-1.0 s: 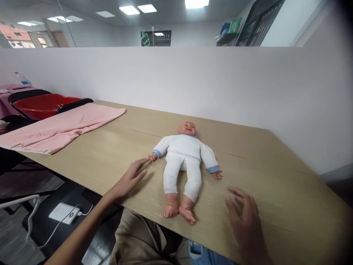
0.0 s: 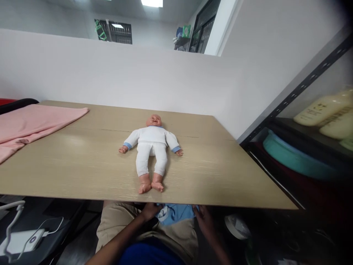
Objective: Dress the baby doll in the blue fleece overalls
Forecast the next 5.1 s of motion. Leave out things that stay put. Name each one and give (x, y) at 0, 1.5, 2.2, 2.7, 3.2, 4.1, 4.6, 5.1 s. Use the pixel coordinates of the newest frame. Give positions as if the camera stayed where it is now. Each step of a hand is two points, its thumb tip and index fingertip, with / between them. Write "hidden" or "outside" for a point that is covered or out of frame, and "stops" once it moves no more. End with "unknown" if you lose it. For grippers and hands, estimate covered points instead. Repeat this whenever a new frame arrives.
blue fleece overalls: (176, 214) (160, 241) (138, 258) (129, 254) (137, 259) (142, 240) (145, 219) (149, 191)
left hand: (166, 202)/(164, 198) (150, 233)/(153, 197) (136, 245)/(140, 230) (136, 245)/(138, 232) (127, 228)/(144, 202) (123, 222)/(138, 217) (137, 239)/(147, 204) (141, 189)/(143, 183)
right hand: (196, 205)/(194, 205) (169, 231)/(164, 213) (173, 237)/(180, 241) outside/(143, 244) outside/(129, 246) (154, 236)/(138, 220) (146, 231)/(139, 199) (154, 187)/(148, 185)

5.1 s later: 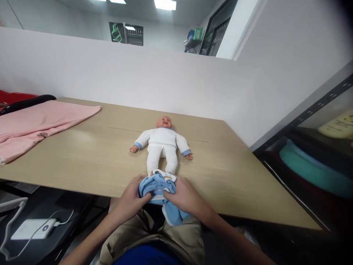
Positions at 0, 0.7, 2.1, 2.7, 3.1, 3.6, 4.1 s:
baby doll in white outfit: (163, 144) (163, 144) (163, 144) (166, 135) stops
blue fleece overalls: (162, 194) (166, 168) (169, 172) (168, 163) (170, 162) (171, 162) (172, 163)
left hand: (152, 191)/(154, 185) (156, 166)/(159, 158) (163, 171)/(160, 161) (163, 159)/(159, 151) (159, 159)/(161, 154) (159, 155)/(161, 152) (157, 145)/(156, 147)
right hand: (165, 190)/(159, 187) (167, 163)/(165, 157) (172, 168)/(166, 159) (170, 163)/(168, 155) (171, 160)/(169, 154) (169, 161)/(167, 151) (181, 156)/(175, 153)

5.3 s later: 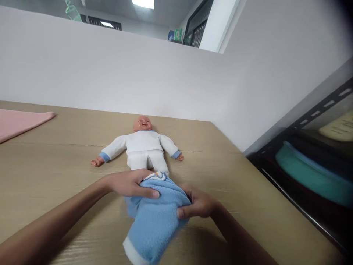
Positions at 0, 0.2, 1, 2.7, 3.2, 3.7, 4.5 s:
baby doll in white outfit: (145, 150) (145, 150) (145, 150) (144, 153) (143, 160) stops
blue fleece overalls: (156, 213) (160, 212) (158, 195) (158, 202) (147, 202) (148, 202) (145, 196)
left hand: (158, 203)/(154, 194) (147, 228)/(153, 207) (144, 210)/(155, 198) (160, 204)/(162, 189) (148, 210)/(145, 203) (159, 216)/(153, 198) (125, 191)/(124, 189)
right hand: (178, 217)/(175, 210) (176, 195)/(167, 195) (171, 211)/(155, 185) (169, 201)/(172, 191) (167, 205)/(165, 192) (169, 204)/(167, 193) (163, 171)/(163, 170)

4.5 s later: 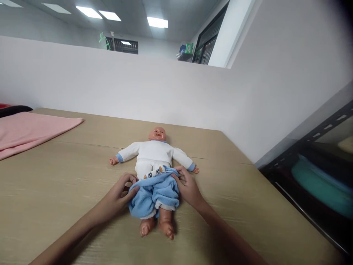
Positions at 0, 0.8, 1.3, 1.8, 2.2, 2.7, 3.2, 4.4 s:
baby doll in white outfit: (154, 163) (154, 163) (153, 163) (153, 163) (152, 165) (152, 166) (151, 171) (154, 175)
blue fleece overalls: (155, 193) (154, 187) (152, 182) (152, 180) (150, 181) (149, 183) (149, 185) (151, 192)
left hand: (139, 185)/(138, 186) (137, 173)/(136, 173) (138, 161)/(135, 165) (138, 160)/(138, 163) (137, 158)/(139, 161) (134, 162)/(137, 164) (138, 160)/(139, 158) (135, 168)/(140, 168)
right hand: (171, 173)/(171, 173) (168, 164)/(168, 164) (166, 160)/(168, 163) (170, 161)/(167, 163) (170, 158)/(167, 160) (166, 161)/(165, 157) (168, 166)/(167, 166) (175, 176)/(178, 178)

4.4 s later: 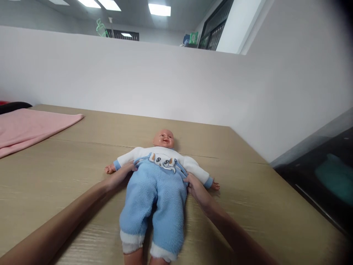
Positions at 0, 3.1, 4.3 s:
baby doll in white outfit: (159, 177) (170, 176) (159, 172)
blue fleece overalls: (157, 197) (173, 194) (163, 190)
left hand: (138, 169)/(144, 169) (142, 160)/(143, 168) (136, 158)/(138, 160)
right hand: (183, 179)/(186, 180) (194, 162)/(191, 163) (131, 151)/(128, 149)

